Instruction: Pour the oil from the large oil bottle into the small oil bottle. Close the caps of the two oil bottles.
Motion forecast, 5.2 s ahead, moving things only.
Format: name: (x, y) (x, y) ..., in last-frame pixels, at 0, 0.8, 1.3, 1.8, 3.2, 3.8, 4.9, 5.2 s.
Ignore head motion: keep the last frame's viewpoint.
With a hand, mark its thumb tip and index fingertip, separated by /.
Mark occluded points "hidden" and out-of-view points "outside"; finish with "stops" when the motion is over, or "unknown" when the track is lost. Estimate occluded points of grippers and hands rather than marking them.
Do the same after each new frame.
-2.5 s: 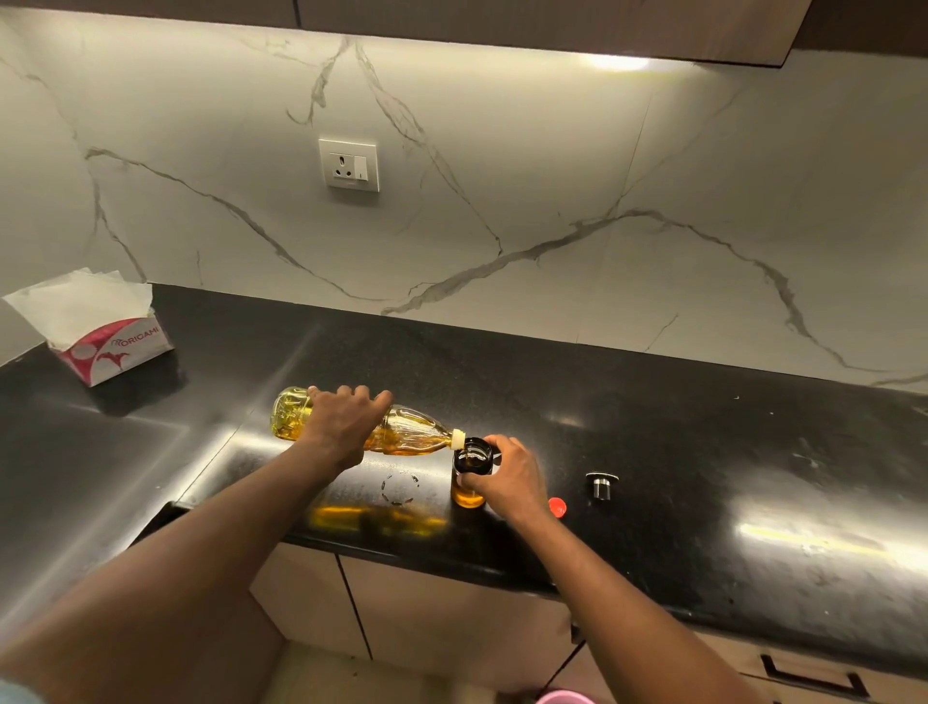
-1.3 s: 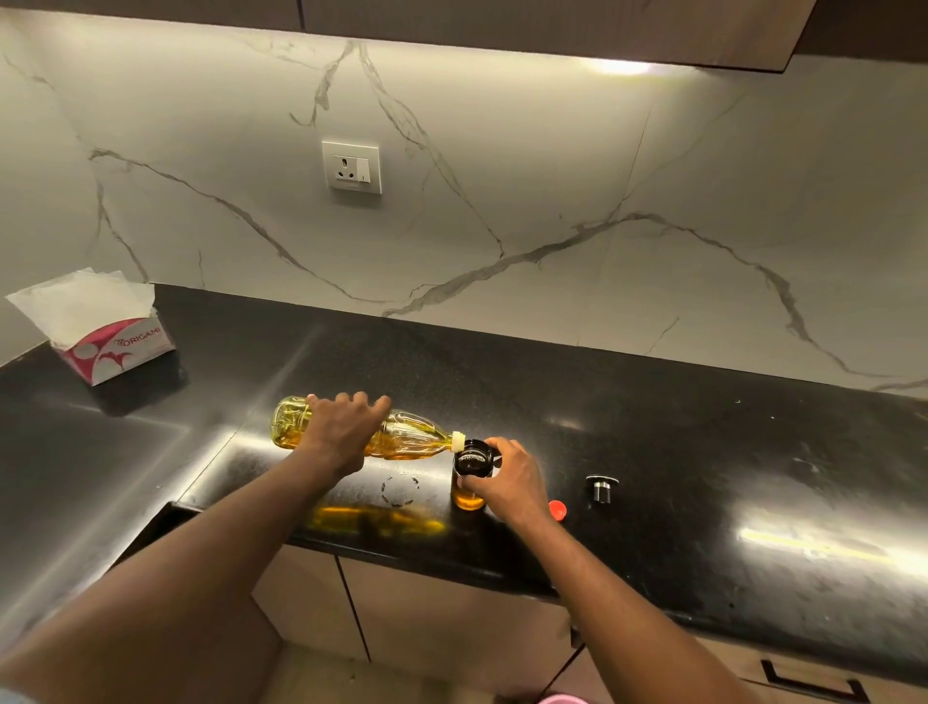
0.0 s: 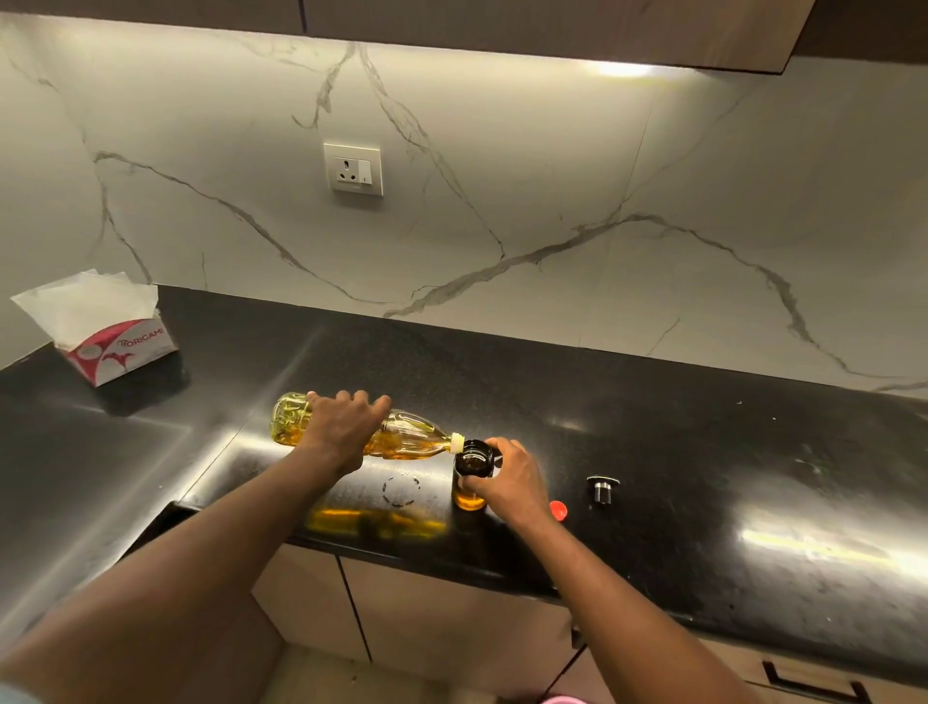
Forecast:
large clear plastic oil bottle: (368, 431) (369, 432) (370, 433) (369, 433) (369, 438) (370, 455) (371, 451) (389, 417)
left hand: (349, 445)/(378, 398) (350, 447)/(379, 398) (353, 446)/(379, 397) (351, 447)/(378, 400) (350, 450)/(377, 403) (356, 472)/(374, 424) (360, 478)/(367, 423) (397, 456)/(375, 411)
right hand: (463, 479)/(482, 448) (463, 479)/(483, 446) (463, 479)/(483, 446) (461, 480)/(483, 448) (464, 479)/(484, 446) (464, 479)/(483, 448) (473, 489)/(491, 454) (483, 490)/(503, 457)

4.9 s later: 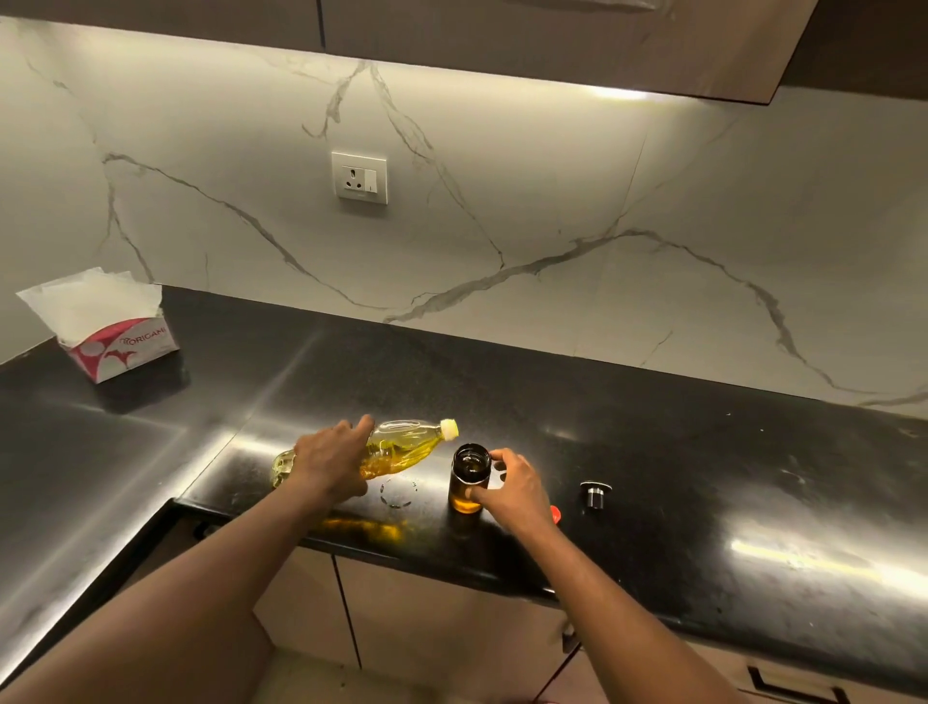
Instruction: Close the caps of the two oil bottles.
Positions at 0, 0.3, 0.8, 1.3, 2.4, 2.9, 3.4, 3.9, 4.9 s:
large clear plastic oil bottle: (371, 451) (390, 419) (407, 376) (425, 385) (417, 405) (407, 407) (409, 415) (409, 419) (403, 422)
red bottle cap: (555, 514) (555, 514) (555, 514) (555, 514) (485, 391) (430, 339) (411, 346) (414, 353) (403, 356)
left hand: (360, 478)/(368, 424) (397, 457)/(377, 412) (438, 398)/(395, 361) (453, 405)/(415, 371) (443, 427)/(408, 393) (433, 429)/(394, 394) (434, 438)/(398, 402) (434, 445)/(399, 405) (438, 455)/(387, 407)
right hand: (470, 491)/(488, 457) (480, 492)/(499, 461) (506, 512)/(519, 492) (521, 522)/(528, 488) (477, 396)/(487, 396) (423, 342)/(432, 336) (411, 353)/(407, 341) (411, 366)/(402, 345) (406, 370)/(435, 350)

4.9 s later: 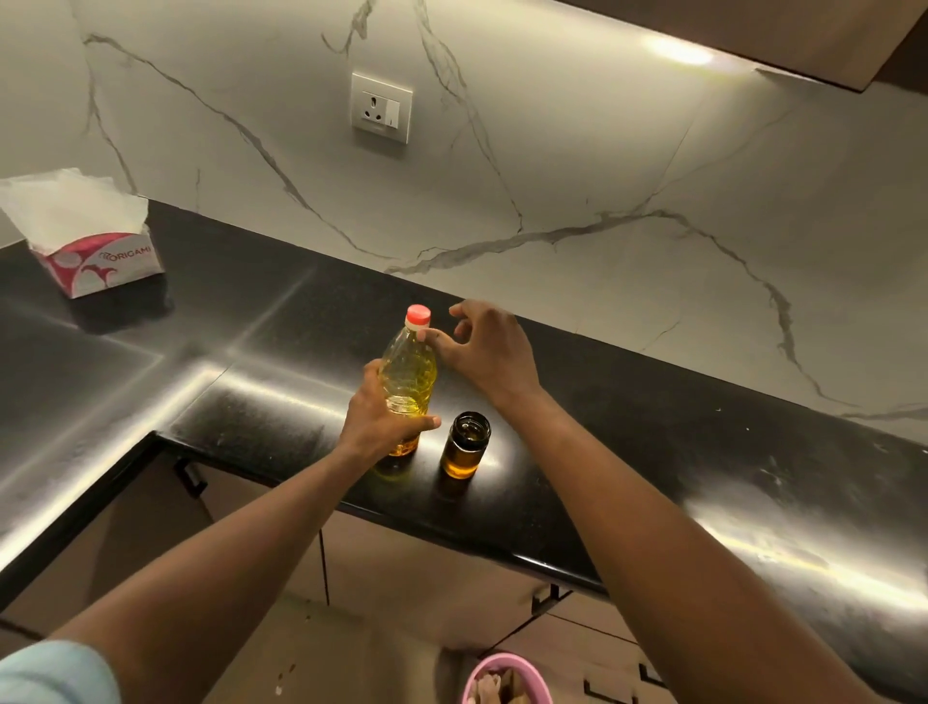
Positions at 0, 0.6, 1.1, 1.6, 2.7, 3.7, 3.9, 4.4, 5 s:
black dispenser cap: (589, 471) (589, 471) (589, 471) (593, 475) (488, 415) (465, 431) (465, 432) (467, 430) (469, 424)
left hand: (441, 420)/(391, 364) (492, 425)/(484, 383) (560, 481)/(561, 427) (560, 499)/(563, 451) (485, 457)/(468, 448) (486, 454)/(464, 423) (486, 455)/(465, 424) (486, 462)/(462, 424) (487, 444)/(456, 405)
right hand: (422, 330)/(453, 312) (511, 400)/(521, 377) (594, 461)/(604, 447) (576, 476)/(603, 478) (491, 421)/(487, 406) (467, 420)/(477, 417) (461, 416)/(480, 416) (468, 420)/(477, 408) (484, 390)/(498, 367)

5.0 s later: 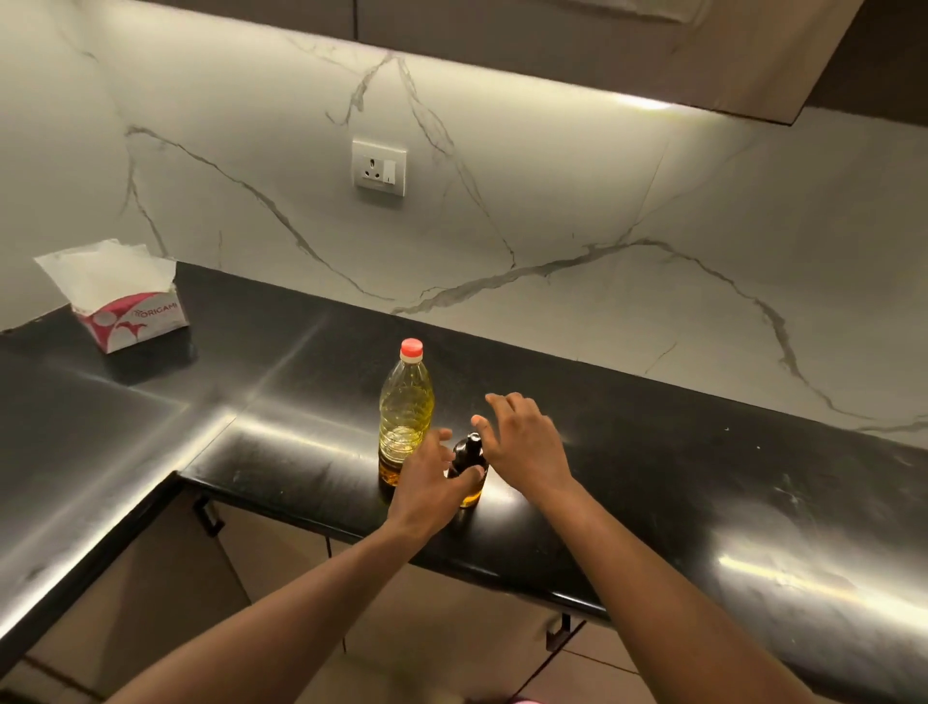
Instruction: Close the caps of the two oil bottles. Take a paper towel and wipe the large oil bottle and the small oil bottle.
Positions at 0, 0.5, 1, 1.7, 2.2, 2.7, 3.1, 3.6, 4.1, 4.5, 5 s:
white paper towel: hidden hidden hidden hidden hidden (116, 263) (116, 263) (125, 274) (130, 270) (115, 238) (156, 241)
left hand: (482, 466)/(452, 430) (485, 382)/(480, 356) (389, 210)/(343, 99) (134, 233)/(58, 131) (92, 234)/(14, 161) (82, 266)/(14, 214) (96, 264)/(50, 224) (102, 269)/(70, 245) (107, 256)/(81, 240) (109, 247)/(69, 218) (130, 229)/(130, 229)
right hand: (477, 414)/(490, 393) (495, 360)/(513, 320) (462, 215)/(509, 134) (208, 232)/(244, 151) (161, 226)/(176, 169) (135, 244)/(151, 223) (134, 251)/(149, 239) (145, 261)/(161, 261) (156, 267)/(166, 253) (126, 226)/(134, 234) (164, 212)/(171, 221)

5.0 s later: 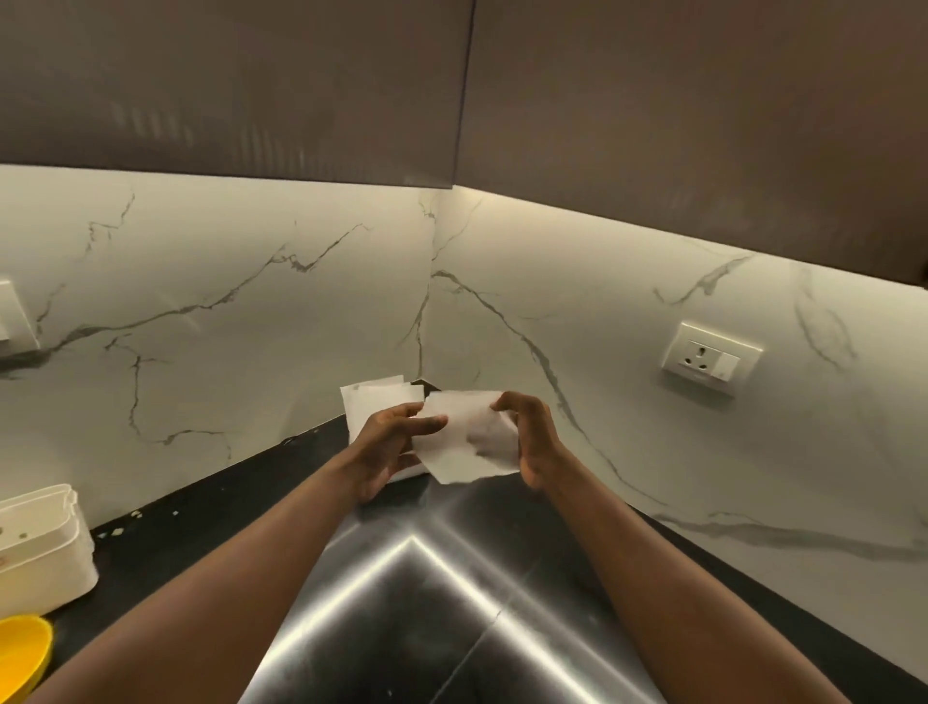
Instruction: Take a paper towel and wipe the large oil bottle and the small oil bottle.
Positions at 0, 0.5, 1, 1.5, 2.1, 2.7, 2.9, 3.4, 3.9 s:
white paper towel: (467, 434) (573, 544) outside outside outside outside outside outside outside
left hand: (451, 422)/(442, 410) (557, 509)/(514, 473) outside outside outside outside outside outside outside
right hand: (489, 410)/(483, 408) (593, 576)/(605, 489) outside outside outside outside outside outside outside

